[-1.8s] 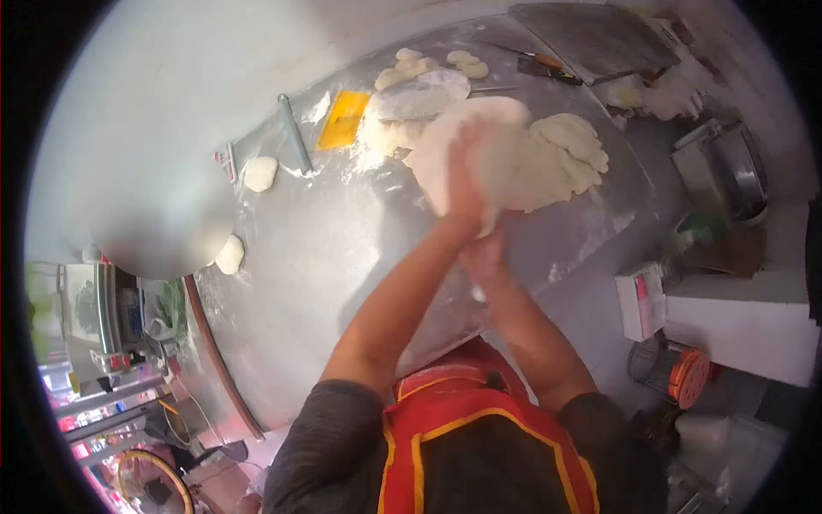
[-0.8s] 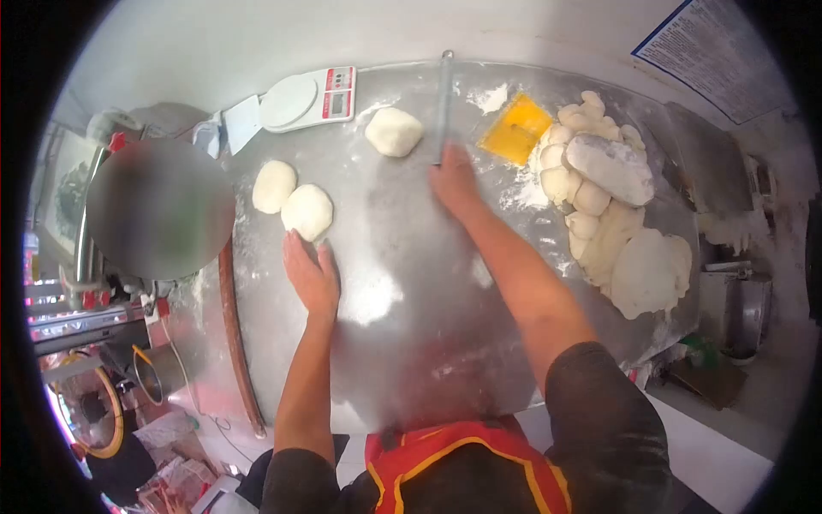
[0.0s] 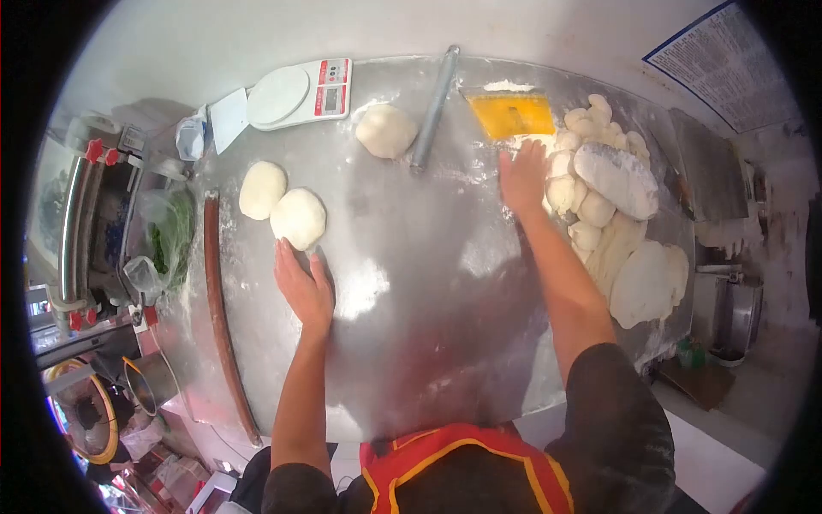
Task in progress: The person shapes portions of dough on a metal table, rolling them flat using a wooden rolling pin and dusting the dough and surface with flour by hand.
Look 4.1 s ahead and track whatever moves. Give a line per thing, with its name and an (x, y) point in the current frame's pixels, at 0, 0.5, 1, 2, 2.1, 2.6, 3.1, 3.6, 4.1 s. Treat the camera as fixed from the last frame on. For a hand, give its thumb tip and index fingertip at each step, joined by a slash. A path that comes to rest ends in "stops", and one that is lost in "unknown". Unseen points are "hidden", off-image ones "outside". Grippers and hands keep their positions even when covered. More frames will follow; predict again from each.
long wooden rolling pin: (218, 324) (218, 324) (218, 324) (231, 335) (232, 331) (304, 390) (386, 363) (359, 306) (364, 371)
herb-speckled dough portion: (298, 218) (298, 218) (354, 257) (435, 331) (440, 323) (389, 374) (363, 376) stops
left hand: (313, 259)/(283, 241) (293, 238)/(273, 236) (358, 270)/(341, 264) (237, 370)/(214, 368) (239, 374)/(226, 369) (299, 438)/(292, 430) (335, 389)/(307, 370) (307, 312)/(270, 291) (324, 383)/(294, 368)
right hand: (503, 156)/(531, 141) (380, 315)/(377, 278) (390, 258)/(397, 223) (417, 327)/(414, 301) (428, 321)/(433, 294) (389, 362)/(377, 329) (476, 341)/(482, 314) (450, 259)/(453, 227) (455, 347)/(458, 322)

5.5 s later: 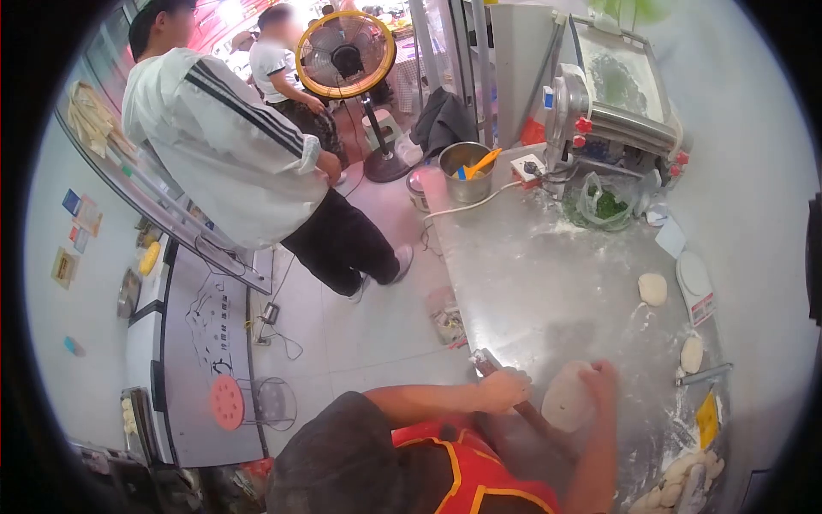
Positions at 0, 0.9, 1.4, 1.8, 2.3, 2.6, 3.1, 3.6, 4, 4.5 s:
long wooden rolling pin: (529, 412) (598, 384) (573, 414) (551, 425) (559, 421) (594, 387) (571, 411) (562, 413) (561, 418) (558, 426)
herb-speckled dough portion: (569, 396) (586, 409) (586, 409) (554, 403) (576, 417) (576, 417) (576, 417) (576, 417) (576, 417) (557, 392)
left hand: (509, 410)/(524, 396) (610, 340)/(618, 312) (543, 381)/(561, 370) (519, 400)/(532, 393) (538, 398)/(551, 374) (606, 344)/(612, 316) (550, 378)/(557, 355) (554, 368)/(561, 340) (532, 384)/(552, 361) (511, 401)/(525, 393)
right hand: (579, 375)/(591, 369) (653, 406)/(669, 400) (604, 440)/(624, 431) (560, 382)/(568, 374) (591, 470)/(607, 463) (648, 416)/(664, 408) (602, 457)/(617, 448) (606, 449)/(622, 440) (587, 457)/(610, 448) (564, 361)/(568, 359)

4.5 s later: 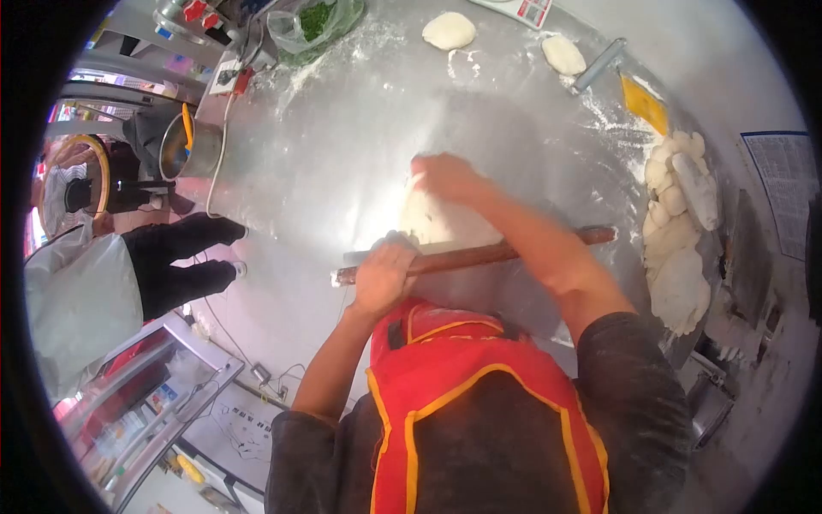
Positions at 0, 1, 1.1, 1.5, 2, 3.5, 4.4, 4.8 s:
long wooden rolling pin: (475, 256) (485, 222) (484, 223) (475, 258) (390, 161) (381, 151) stops
herb-speckled dough portion: (450, 213) (502, 209) (502, 209) (502, 209) (503, 213) (566, 124) (504, 205) (502, 211)
left hand: (409, 276)/(411, 258) (429, 216)/(414, 184) (426, 211)/(417, 181) (407, 255)/(405, 251) (351, 235)/(338, 221) (574, 153)/(570, 148) (497, 249)/(494, 240) (349, 206)/(336, 192)
right hand: (419, 186)/(423, 178) (561, 249)/(575, 225) (565, 239)/(579, 213) (550, 290)/(559, 265) (542, 213)/(550, 203) (577, 166)/(585, 143) (509, 230)/(503, 198) (503, 231)/(496, 200)

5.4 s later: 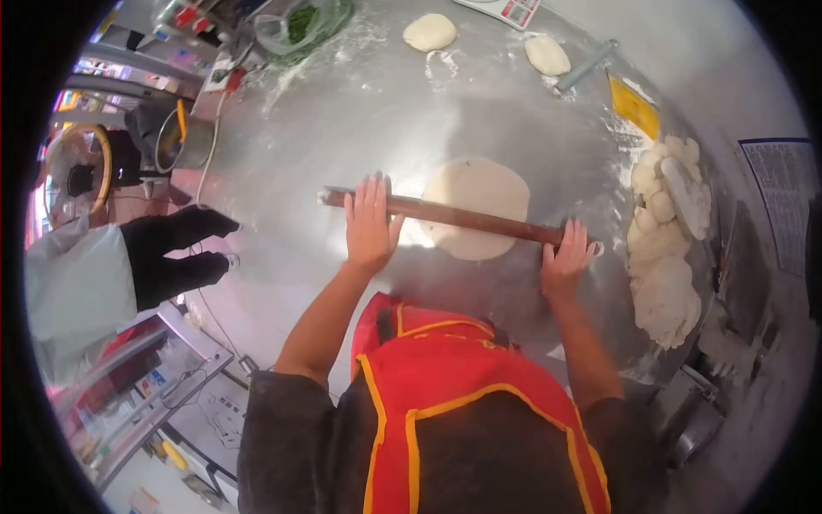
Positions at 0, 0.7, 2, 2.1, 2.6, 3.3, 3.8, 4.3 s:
long wooden rolling pin: (462, 218) (459, 202) (361, 129) (361, 129) (361, 129) (380, 165) (392, 220) (367, 186)
herb-speckled dough portion: (474, 208) (474, 208) (494, 223) (507, 200) (479, 161) (461, 233) (444, 210) (444, 210)
left hand: (400, 215)/(384, 183) (389, 196)/(384, 169) (461, 224)/(464, 208) (474, 191)/(477, 188) (448, 208)/(461, 192) (340, 229)/(330, 217) (329, 281)/(314, 266) (300, 265)/(290, 258)
right hand: (553, 244)/(569, 220) (543, 243)/(555, 217) (535, 202)/(537, 195) (570, 180)/(570, 172) (535, 192)/(529, 184) (485, 242)/(502, 207) (424, 142)/(423, 112) (385, 118)/(386, 89)

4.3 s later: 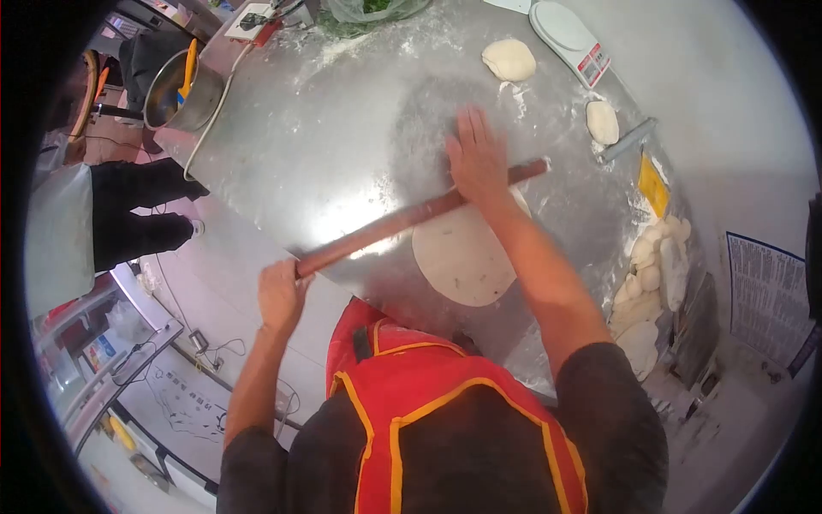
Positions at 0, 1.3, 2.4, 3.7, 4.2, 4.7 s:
long wooden rolling pin: (414, 215) (531, 281) (414, 288) (357, 140) stops
herb-speckled dough portion: (469, 247) (469, 247) (469, 247) (435, 258) (648, 345) (643, 337)
left hand: (310, 279)/(299, 270) (569, 266)/(581, 232) (328, 302)/(323, 283) (458, 249)/(464, 233) (634, 357)/(652, 349) (528, 227)/(530, 200)
right hand: (453, 147)/(464, 115) (523, 377)/(540, 364) (487, 305)/(508, 281) (479, 330)/(490, 314) (581, 390)/(582, 382) (670, 297)/(681, 298)

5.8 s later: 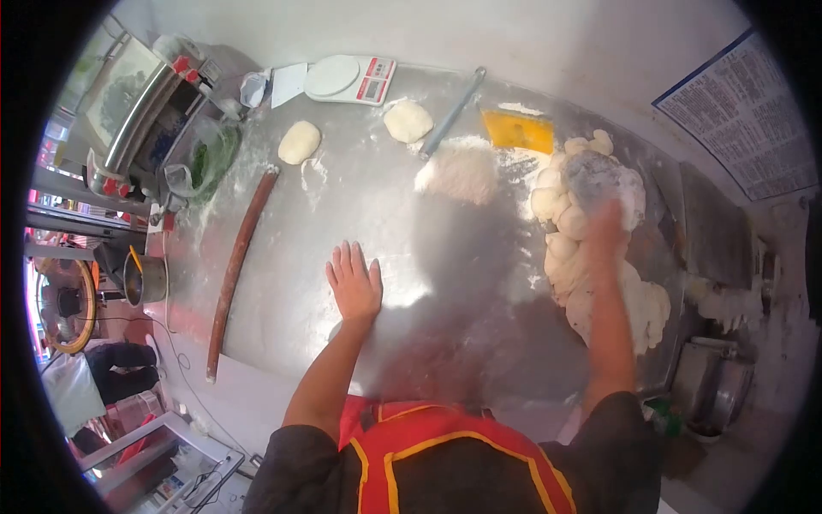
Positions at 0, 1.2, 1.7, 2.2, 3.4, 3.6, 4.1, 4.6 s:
long wooden rolling pin: (234, 267) (234, 267) (234, 267) (234, 267) (240, 272) (240, 273) (234, 285) (324, 314)
pale dough ball: (299, 143) (366, 213) (379, 283) (378, 282) (369, 288) (369, 288) (350, 291) (342, 299)
left hand: (373, 265)/(354, 245) (359, 212)/(353, 194) (357, 281)/(344, 260) (378, 284)/(372, 255) (232, 316)/(218, 309) (232, 318)/(218, 311) (228, 322)/(218, 316) (293, 343)/(285, 329)
right hand: (596, 207)/(604, 195) (417, 281)/(432, 257) (383, 280)/(395, 261) (366, 281)/(373, 252) (454, 191)/(467, 177) (468, 189)/(471, 180) (357, 285)/(352, 262) (398, 300)/(387, 276)

